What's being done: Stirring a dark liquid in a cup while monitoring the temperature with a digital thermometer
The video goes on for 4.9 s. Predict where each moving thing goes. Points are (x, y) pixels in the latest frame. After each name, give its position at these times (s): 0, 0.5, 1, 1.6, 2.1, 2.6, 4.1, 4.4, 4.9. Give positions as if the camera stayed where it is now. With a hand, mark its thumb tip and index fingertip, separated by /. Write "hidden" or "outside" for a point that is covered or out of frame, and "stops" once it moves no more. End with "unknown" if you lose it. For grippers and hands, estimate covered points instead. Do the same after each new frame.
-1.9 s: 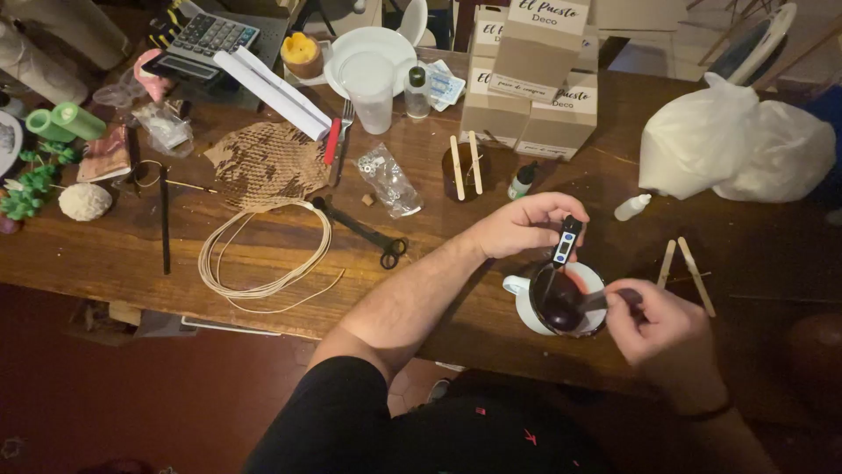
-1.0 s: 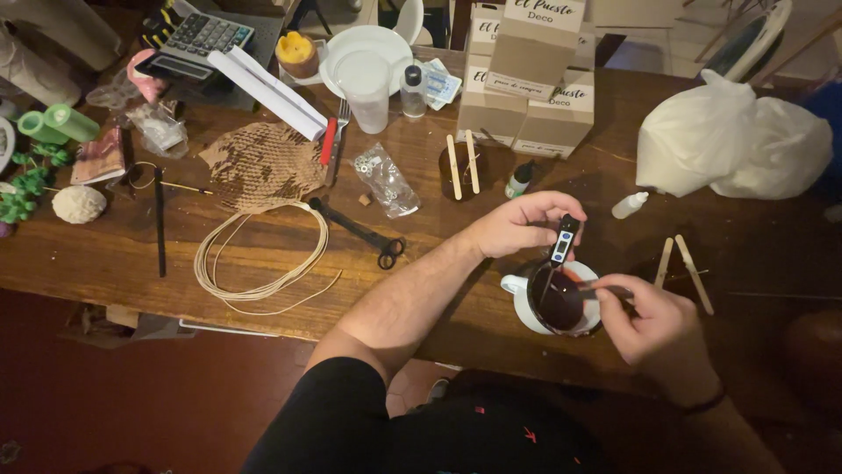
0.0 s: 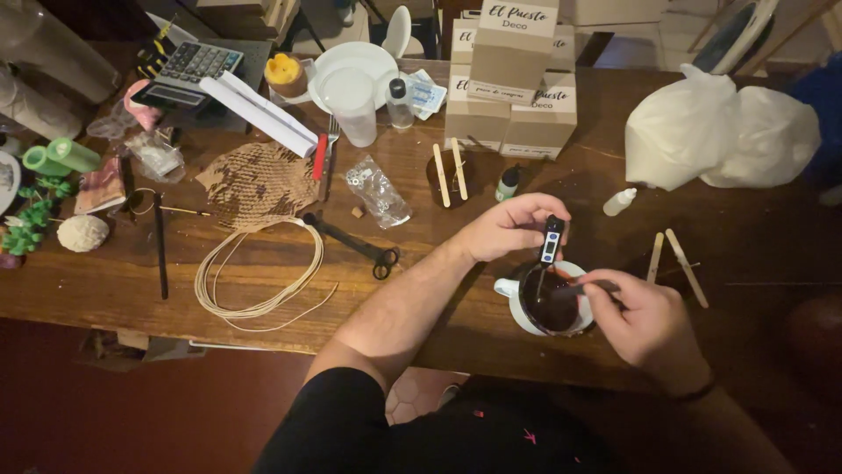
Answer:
metal spoon: (576, 290) (580, 285) (580, 285) (581, 288) (586, 286) (590, 285) (586, 305) (594, 292) (582, 315)
right hand: (593, 290)/(581, 286) (597, 290)/(589, 283) (599, 291)/(586, 286) (597, 294)/(582, 287) (599, 289)/(594, 280) (603, 290)/(599, 284) (602, 311)/(596, 303) (610, 293)/(605, 289) (604, 313)/(593, 310)

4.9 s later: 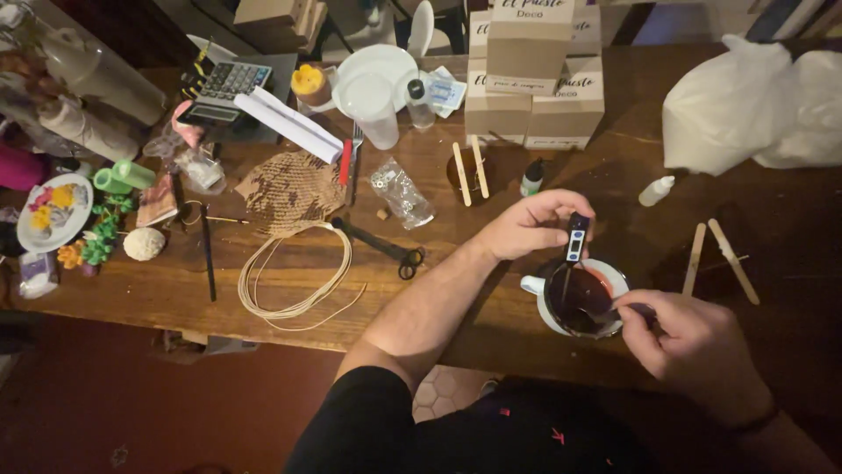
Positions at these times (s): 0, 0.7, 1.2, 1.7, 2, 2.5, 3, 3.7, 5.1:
metal spoon: (610, 312) (614, 308) (622, 288) (610, 320) (619, 296) (610, 310) (623, 286) (630, 293) (633, 311)
right hand: (634, 310)/(622, 307) (637, 307)/(624, 303) (639, 290)/(633, 284) (631, 318)/(618, 313) (638, 300)/(630, 296) (637, 311)/(620, 304) (642, 289)/(635, 284) (648, 292)/(637, 290) (655, 308)/(646, 304)

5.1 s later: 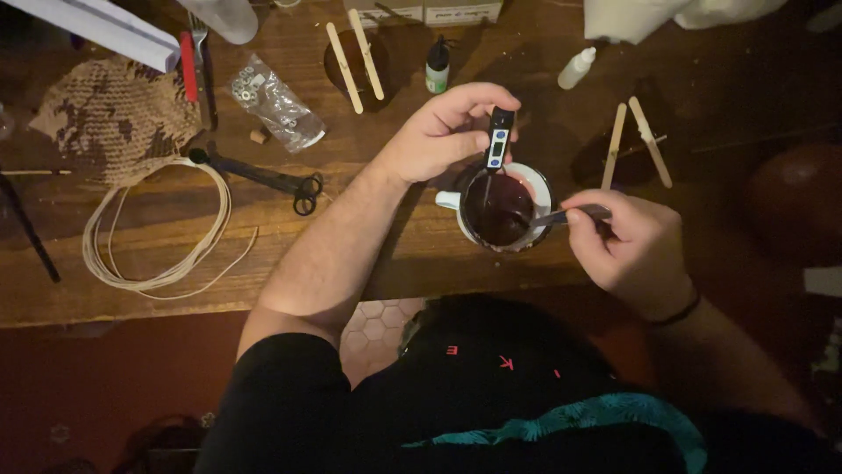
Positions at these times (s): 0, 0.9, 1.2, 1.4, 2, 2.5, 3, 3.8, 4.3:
metal spoon: (553, 219) (536, 192) (541, 203) (540, 187) (535, 189) (541, 194) (540, 197) (522, 202) (521, 197)
left hand: (491, 141)/(514, 107) (479, 143)/(501, 102) (476, 140)/(496, 102) (478, 146)/(500, 111) (478, 152)/(501, 120) stops
right hand: (575, 213)/(566, 209) (554, 185)/(549, 178) (556, 196)/(554, 185) (564, 184)/(555, 170) (557, 187)/(549, 178) (562, 189)/(549, 183) (564, 189)/(553, 180) (541, 205)/(531, 188) (545, 198)/(533, 186)

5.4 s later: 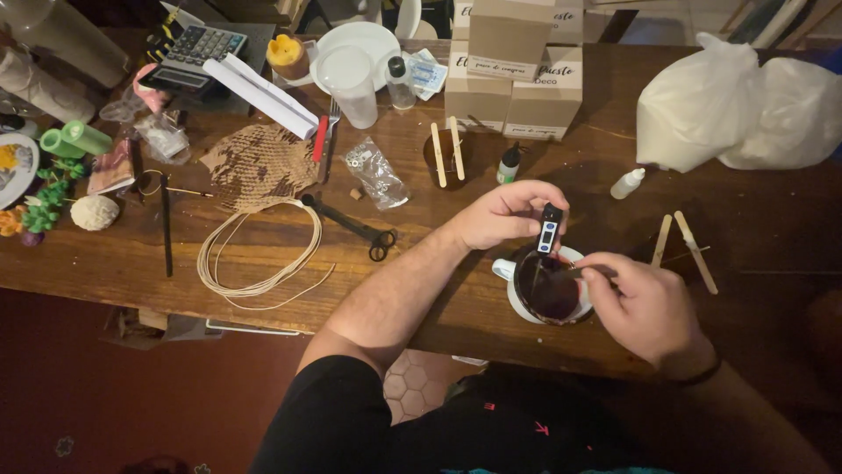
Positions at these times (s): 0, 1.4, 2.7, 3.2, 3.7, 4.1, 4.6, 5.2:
metal spoon: (571, 274) (576, 288) (588, 270) (590, 270) (611, 266) (600, 274) (620, 274) (638, 271)
right hand: (591, 275)/(581, 263) (597, 286)/(585, 277) (604, 268)/(597, 262) (611, 269)/(603, 258) (633, 257)/(624, 253) (621, 266)/(609, 265) (662, 260)/(646, 262) (687, 263)/(671, 262)

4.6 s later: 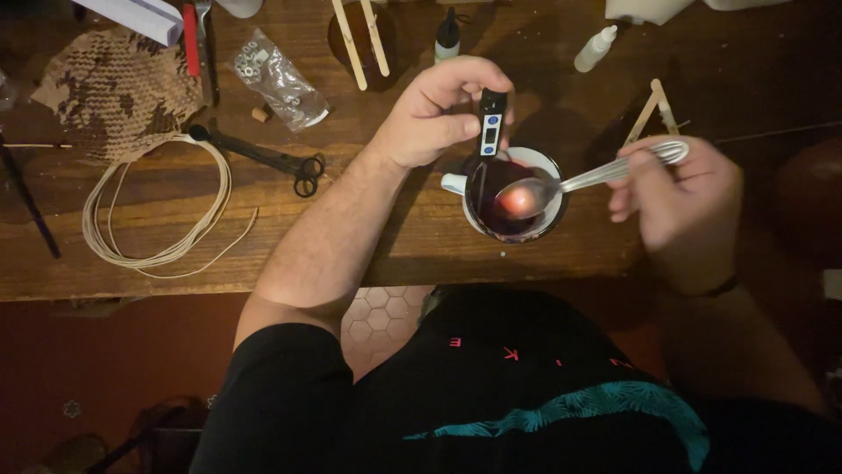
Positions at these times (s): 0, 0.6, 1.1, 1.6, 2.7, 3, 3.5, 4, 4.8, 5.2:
metal spoon: (589, 178) (611, 172) (611, 174) (595, 176) (557, 194) (542, 220) (549, 194) (544, 192) (541, 190) (552, 201)
right hand: (639, 154)/(619, 158) (670, 156)/(651, 157) (666, 158)/(650, 158) (639, 162)/(625, 162) (584, 190)/(571, 187) (561, 215)/(550, 211) (575, 193)/(564, 191) (571, 190)/(562, 185) (567, 193)/(554, 185) (576, 193)/(563, 190)

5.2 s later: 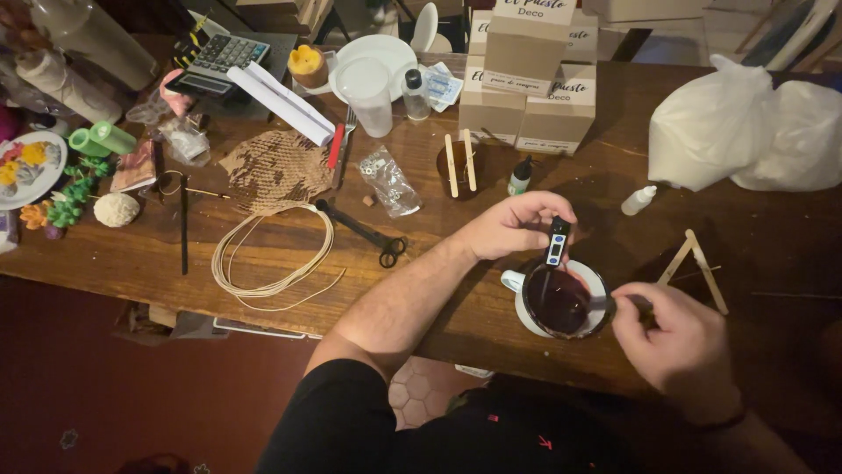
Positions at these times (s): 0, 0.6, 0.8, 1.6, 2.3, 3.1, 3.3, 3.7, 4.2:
metal spoon: (604, 305) (601, 297) (589, 290) (598, 297) (587, 286) (596, 287) (585, 287) (597, 291) (596, 294)
right hand: (625, 301)/(614, 298) (629, 295)/(616, 291) (609, 291)/(596, 282) (622, 292)/(609, 288) (607, 285)/(597, 278) (622, 286)/(608, 280) (606, 290)/(593, 281) (622, 289)/(610, 283) (622, 288)/(610, 284)

